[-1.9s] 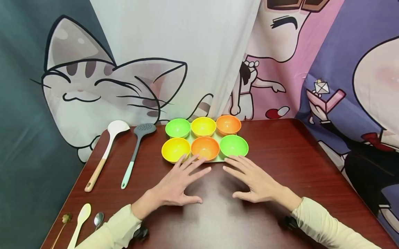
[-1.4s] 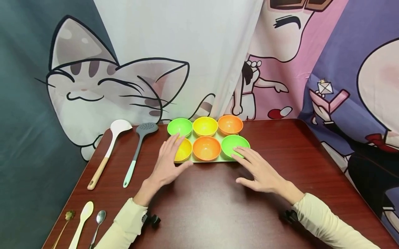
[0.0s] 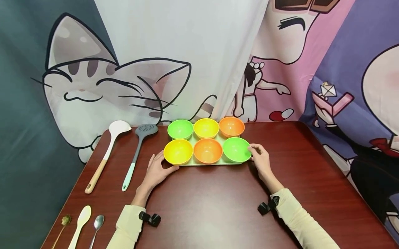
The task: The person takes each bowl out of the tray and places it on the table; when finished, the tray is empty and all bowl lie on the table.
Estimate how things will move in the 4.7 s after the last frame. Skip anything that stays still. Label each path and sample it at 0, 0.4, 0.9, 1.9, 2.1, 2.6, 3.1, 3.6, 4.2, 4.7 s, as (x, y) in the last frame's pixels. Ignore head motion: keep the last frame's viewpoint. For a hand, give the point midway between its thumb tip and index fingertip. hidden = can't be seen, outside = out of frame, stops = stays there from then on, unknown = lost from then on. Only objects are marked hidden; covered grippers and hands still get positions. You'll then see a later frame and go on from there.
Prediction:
right hand: (249, 147) (248, 146) (249, 145) (253, 145) (253, 145) (249, 144) (253, 131) (249, 124) (244, 124) (240, 125)

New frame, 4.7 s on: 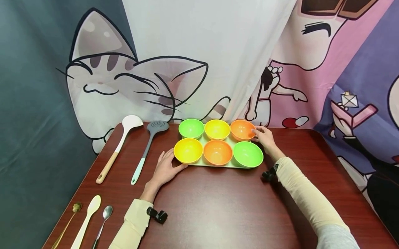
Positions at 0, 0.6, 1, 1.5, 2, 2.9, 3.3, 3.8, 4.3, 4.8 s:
orange plastic bowl: (243, 130) (244, 131) (253, 131) (267, 133) (285, 134) (322, 141) stops
right hand: (252, 128) (254, 129) (263, 129) (279, 133) (299, 138) (334, 151) stops

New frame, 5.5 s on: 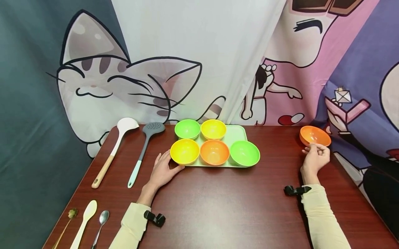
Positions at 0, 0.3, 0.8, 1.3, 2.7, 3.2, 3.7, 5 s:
yellow plastic bowl: (213, 129) (213, 129) (213, 129) (213, 129) (213, 129) (213, 130) (213, 130) (229, 123)
right hand: (316, 144) (308, 142) (288, 128) (266, 117) (227, 120) (222, 125) (222, 129) (237, 116)

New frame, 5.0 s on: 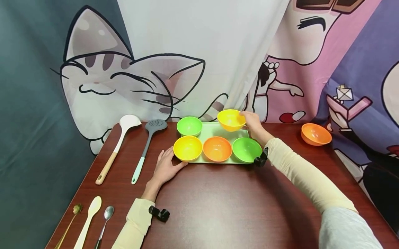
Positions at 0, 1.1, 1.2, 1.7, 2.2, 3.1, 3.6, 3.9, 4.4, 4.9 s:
yellow plastic bowl: (232, 120) (258, 122) (263, 123) (267, 130) (271, 132) (288, 135) stops
right hand: (239, 114) (268, 119) (273, 120) (281, 131) (286, 136) (304, 139) (305, 139) (305, 140) (306, 140) (311, 142)

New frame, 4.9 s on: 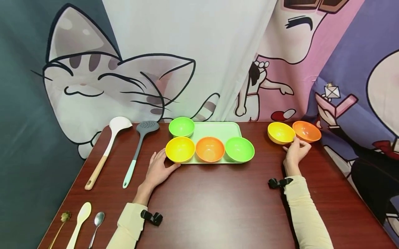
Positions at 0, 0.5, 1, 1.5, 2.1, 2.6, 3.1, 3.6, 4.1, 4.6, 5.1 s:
green plastic bowl: (181, 127) (181, 127) (181, 127) (181, 127) (181, 127) (181, 128) (182, 128) (200, 113) (233, 109) (253, 116) (255, 124)
right hand: (301, 140) (298, 128) (246, 110) (203, 116) (191, 120) (189, 125) (190, 123) (208, 106) (242, 104) (265, 115) (268, 126)

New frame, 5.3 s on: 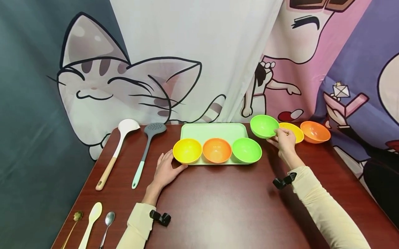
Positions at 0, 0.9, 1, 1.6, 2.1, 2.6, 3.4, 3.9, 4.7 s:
green plastic bowl: (247, 151) (247, 151) (247, 151) (247, 151) (247, 151) (247, 151) (254, 152) (255, 154) (290, 158)
right hand: (277, 130) (274, 139) (272, 140) (273, 138) (277, 140) (274, 148) (261, 149) (261, 149) (299, 154)

